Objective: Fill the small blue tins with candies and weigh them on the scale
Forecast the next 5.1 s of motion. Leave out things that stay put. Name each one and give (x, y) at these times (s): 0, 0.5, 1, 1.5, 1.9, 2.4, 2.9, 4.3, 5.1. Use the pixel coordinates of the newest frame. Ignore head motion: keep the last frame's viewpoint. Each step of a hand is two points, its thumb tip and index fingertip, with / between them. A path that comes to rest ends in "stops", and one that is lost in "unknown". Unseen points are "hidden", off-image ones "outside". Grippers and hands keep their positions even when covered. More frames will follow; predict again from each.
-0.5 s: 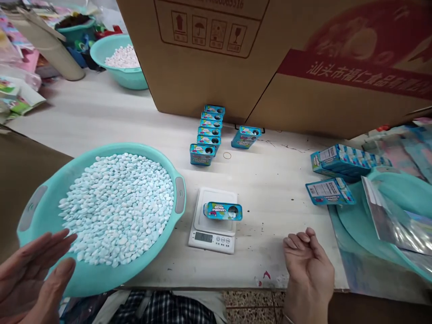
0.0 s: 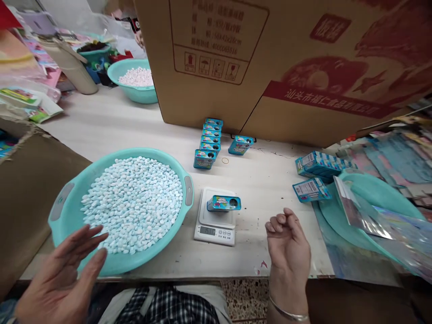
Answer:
small handful of pale blue candies: hidden hidden hidden (184, 190) (259, 196) (265, 192) (307, 211) (273, 205) (268, 213)
left hand: (114, 248)/(97, 225) (95, 275)/(85, 244) (71, 283)/(64, 253) (91, 268)/(91, 234) (224, 217)/(229, 193) (232, 212)/(235, 195) (181, 203)/(178, 176) (270, 205)/(267, 199) (221, 213)/(224, 190)
right hand: (287, 216)/(287, 211) (240, 200)/(238, 190) (131, 208)/(129, 206) (187, 182)/(186, 184) (273, 188)/(270, 191) (272, 186)/(266, 190) (308, 205)/(309, 209) (280, 202)/(283, 202) (273, 205)/(274, 205)

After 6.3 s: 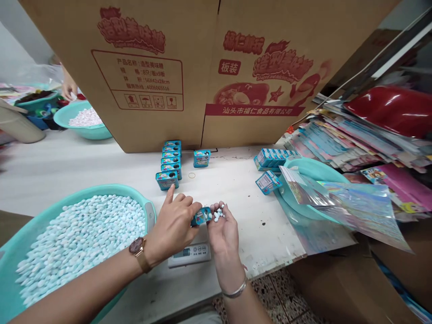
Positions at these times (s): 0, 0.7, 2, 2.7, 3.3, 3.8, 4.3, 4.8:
small blue candy tin: (201, 217) (205, 208) (201, 168) stops
small handful of pale blue candies: (218, 214) (223, 206) (133, 219) hidden hidden hidden hidden hidden
left hand: (196, 222)/(199, 214) (205, 212)/(202, 206) outside outside unknown
right hand: (222, 204)/(222, 204) (224, 196)/(226, 197) (125, 211)/(133, 204) outside outside outside outside/(89, 308) unknown

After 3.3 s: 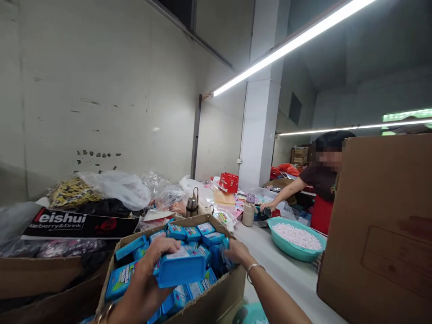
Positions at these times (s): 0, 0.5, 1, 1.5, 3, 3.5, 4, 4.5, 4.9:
small blue candy tin: (181, 268) outside outside outside outside outside outside outside outside
small blue candy tin: (225, 251) outside hidden hidden outside outside outside outside outside
left hand: (178, 273)/(178, 254) outside outside unknown
right hand: (227, 251)/(225, 247) outside unknown

